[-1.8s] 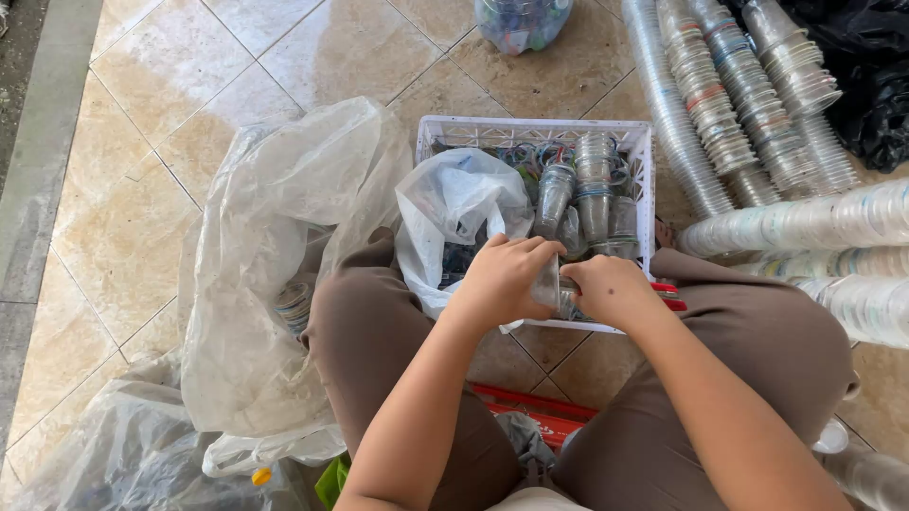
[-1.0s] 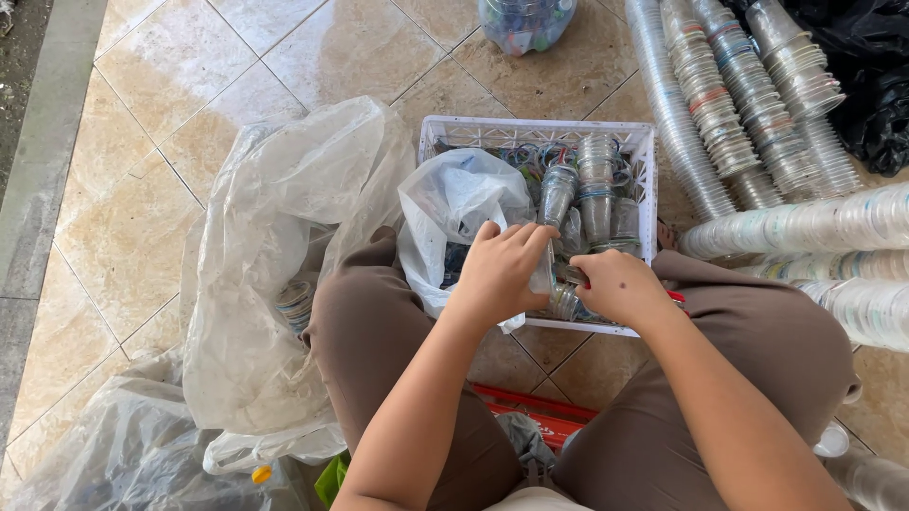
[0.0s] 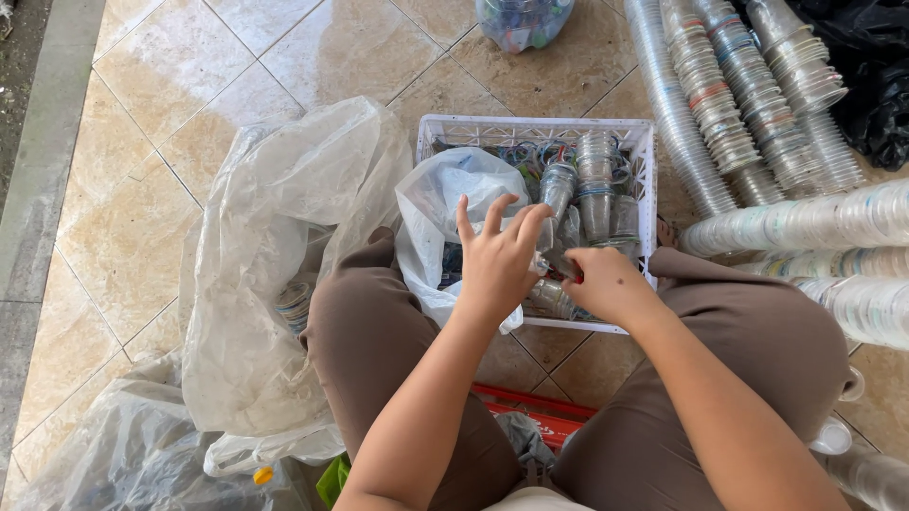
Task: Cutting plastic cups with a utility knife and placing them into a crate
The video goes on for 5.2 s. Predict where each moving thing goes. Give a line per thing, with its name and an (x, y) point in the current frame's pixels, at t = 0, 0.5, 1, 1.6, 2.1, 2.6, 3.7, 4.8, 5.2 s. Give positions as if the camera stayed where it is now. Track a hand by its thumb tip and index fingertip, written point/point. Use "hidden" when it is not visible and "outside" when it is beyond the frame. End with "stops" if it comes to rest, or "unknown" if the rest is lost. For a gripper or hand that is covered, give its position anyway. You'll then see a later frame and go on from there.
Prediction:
red utility knife: (585, 277) (598, 275) (605, 267) (607, 283) (615, 271) (621, 255) (632, 252) outside outside
clear plastic cup: (531, 248) (521, 238) (482, 258) (539, 259) (553, 235) (563, 215) (560, 189) outside outside
left hand: (519, 257)/(546, 210) (546, 261)/(521, 202) (451, 232)/(495, 244) (569, 278)/(532, 214) (497, 250)/(447, 160) (530, 212)/(537, 197) (538, 196)/(577, 197) (555, 223)/(495, 147) (562, 229)/(513, 155)
right hand: (570, 282)/(576, 287) (572, 265)/(562, 232) (573, 246)/(572, 224) (572, 259)/(574, 254) (587, 241)/(591, 239) (595, 226)/(601, 226) (596, 227)/(599, 223) outside outside

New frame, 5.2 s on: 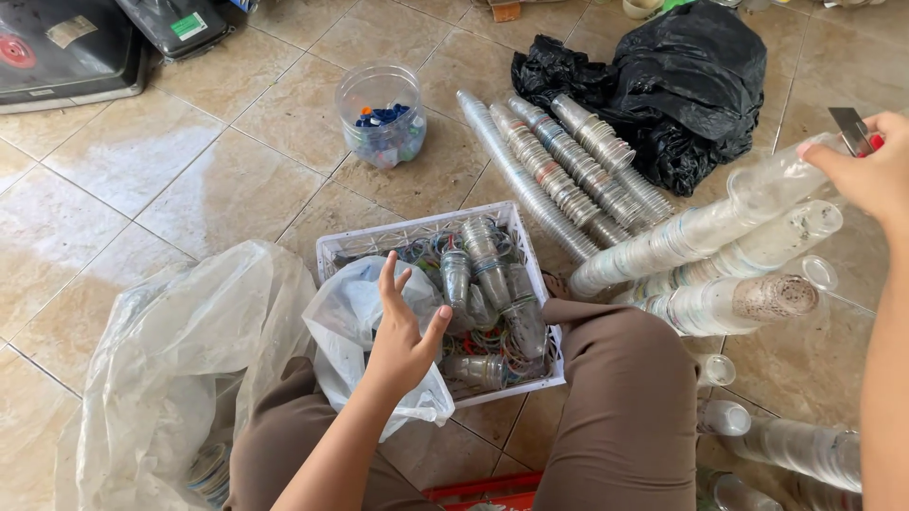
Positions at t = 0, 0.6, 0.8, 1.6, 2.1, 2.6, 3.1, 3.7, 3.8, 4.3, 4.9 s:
red utility knife: (864, 139) (777, 167) (774, 164) (610, 252) (522, 299) (535, 384) (519, 315) (521, 329) (534, 326) (535, 331) (531, 315)
clear plastic cup: (785, 173) (735, 198) (737, 196) (770, 198) hidden hidden hidden hidden hidden hidden hidden
clear plastic cup: (473, 370) (473, 370) (473, 370) (473, 370) (473, 370) (495, 356) (463, 320) (464, 316) (463, 312) (469, 317) (441, 318)
clear plastic cup: hidden hidden hidden hidden hidden hidden (490, 312) hidden hidden hidden (480, 361)
left hand: (446, 308)/(391, 257) (445, 311)/(399, 262) (446, 311)/(401, 263) (453, 314)/(431, 292) (443, 299)/(426, 252) (398, 287)/(423, 265) (447, 321)/(440, 291) (484, 345)/(470, 283) (483, 337)/(468, 276) (488, 341)/(464, 267) (474, 344)/(436, 258)
right hand: (808, 145)/(853, 138) (733, 199)/(763, 184) (736, 193)/(761, 177) (770, 172)/(755, 175) (512, 254)/(516, 248) (518, 357)/(519, 359) (496, 308)/(501, 311) (486, 337)/(479, 320) (496, 319)/(494, 298) (507, 311)/(505, 300) (535, 286)/(516, 279)

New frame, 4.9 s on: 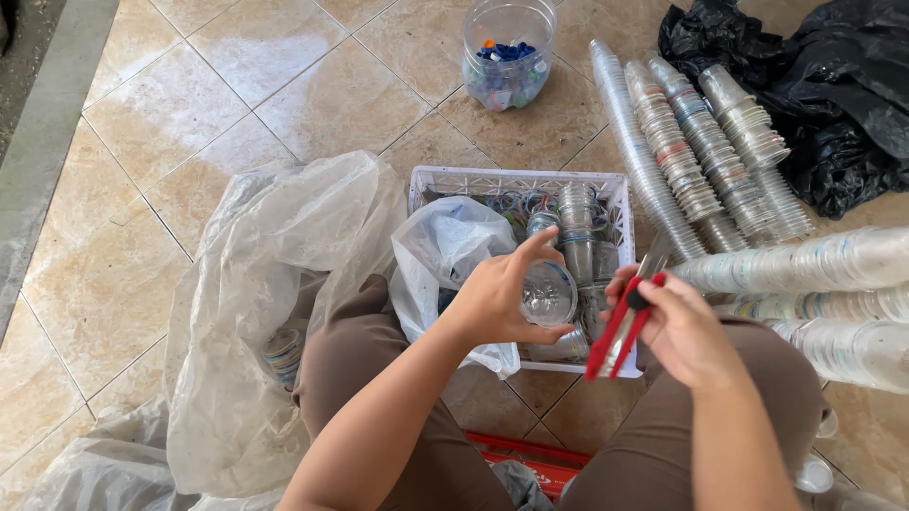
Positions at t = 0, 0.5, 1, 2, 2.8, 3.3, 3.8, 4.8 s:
red utility knife: (628, 312) (631, 278) (589, 308) (592, 307) (593, 307) (588, 305) (589, 313) (586, 314)
clear plastic cup: (545, 294) (511, 282) (514, 296) (523, 305) (524, 308) (525, 316) (523, 324) (518, 336)
left hand: (563, 327)/(549, 226) (542, 312)/(502, 200) (526, 328)/(531, 224) (530, 334)/(540, 232) (534, 342)/(536, 236) (539, 357)/(537, 241) (541, 369)/(535, 244) (534, 386)/(541, 265)
right hand: (643, 283)/(621, 269) (646, 228)/(606, 249) (557, 317)/(572, 295) (558, 314)/(568, 296) (563, 313)/(571, 293) (553, 315)/(562, 297) (554, 324)/(562, 304) (554, 326)/(561, 311)

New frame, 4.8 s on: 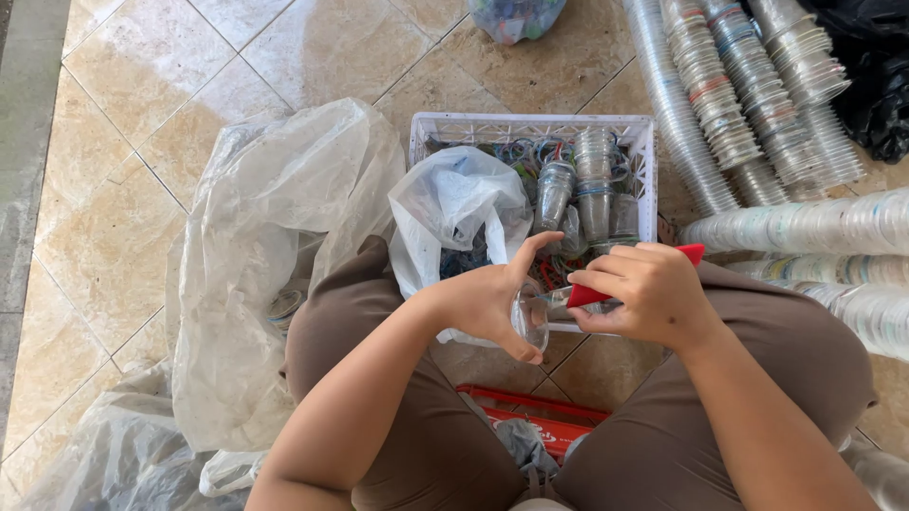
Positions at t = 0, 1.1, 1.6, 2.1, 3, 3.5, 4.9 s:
red utility knife: (608, 284) (598, 287) (596, 288) (594, 292) (623, 257) stops
clear plastic cup: (527, 315) (522, 317) (517, 323) (511, 328) (550, 270) (553, 270) (557, 256)
left hand: (545, 366)/(558, 229) (528, 369)/(546, 240) (524, 373)/(549, 246) (514, 378)/(551, 260) (559, 318)/(541, 175) (564, 310)/(543, 175) (554, 287)/(554, 166)
right hand: (571, 296)/(580, 280) (560, 303)/(569, 285) (557, 304)/(566, 285) (558, 309)/(565, 289) (581, 237)/(577, 231) (569, 253)/(577, 250) (595, 253)/(596, 247)

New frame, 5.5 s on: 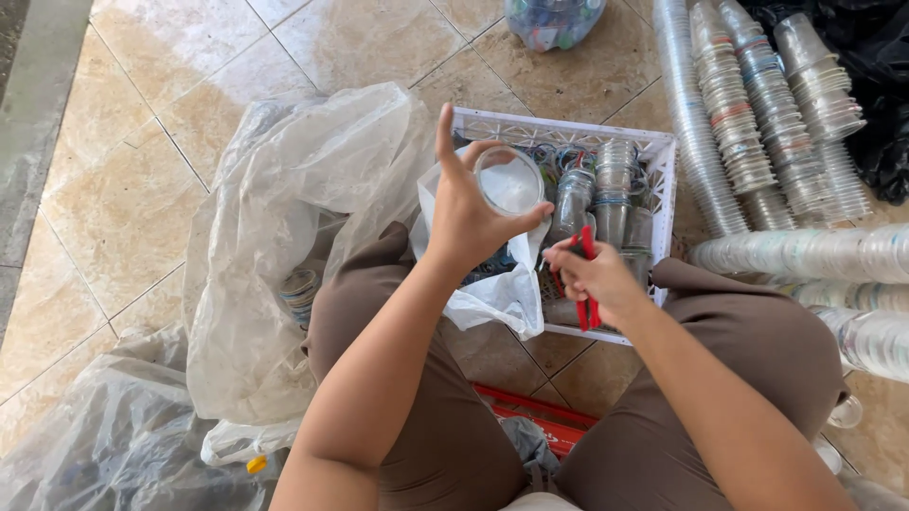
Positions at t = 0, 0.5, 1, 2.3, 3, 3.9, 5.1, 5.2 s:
red utility knife: (585, 277) (617, 259) (642, 258) (671, 241) (653, 256) (615, 234) (597, 244) (595, 247)
clear plastic cup: (507, 183) (539, 214) (568, 228) (590, 187) (581, 201) (537, 167) (542, 179) (539, 182)
left hand: (547, 209)/(448, 111) (584, 248)/(489, 146) (598, 255)/(549, 157) (554, 193)/(537, 162) (588, 252)/(572, 164) (502, 159)/(547, 176) (561, 187)/(519, 186) (555, 182)/(502, 186)
right hand: (551, 251)/(553, 250) (603, 224)/(584, 224) (630, 234)/(610, 222) (620, 223)/(632, 225) (604, 233)/(612, 220) (631, 225)/(625, 217) (601, 222)/(589, 247) (599, 222)/(587, 248)

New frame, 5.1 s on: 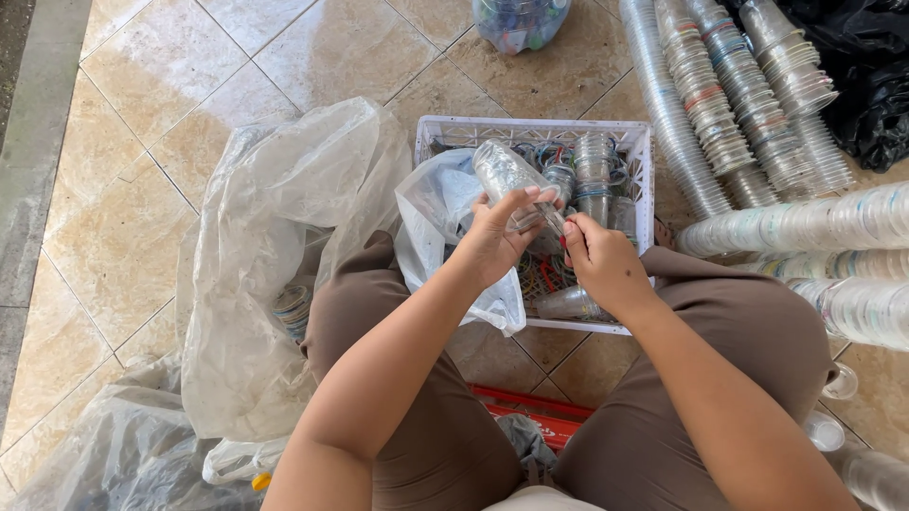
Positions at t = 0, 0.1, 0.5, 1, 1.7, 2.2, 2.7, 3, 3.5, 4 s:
red utility knife: (571, 241) (568, 244) (570, 258) (570, 278) (560, 281) (558, 286) (644, 232) (648, 248) outside outside
clear plastic cup: (513, 182) (510, 185) (508, 186) (507, 186) (507, 188) (500, 184) (572, 229) (584, 235) (868, 166) outside
left hand: (529, 188)/(493, 189) (523, 184)/(477, 191) (520, 183)/(471, 194) (520, 179)/(477, 192) (513, 180)/(477, 191) (506, 177)/(471, 191) (566, 276)/(532, 181) (565, 272)/(565, 188) (576, 246)/(527, 171) (540, 207)/(481, 150)
right hand: (571, 219)/(564, 245) (569, 219)/(562, 245) (565, 225)/(561, 262) (558, 237)/(548, 267) (552, 237)/(536, 259) (546, 239)/(532, 264) (610, 211)/(621, 190) (602, 222)/(621, 207) outside outside

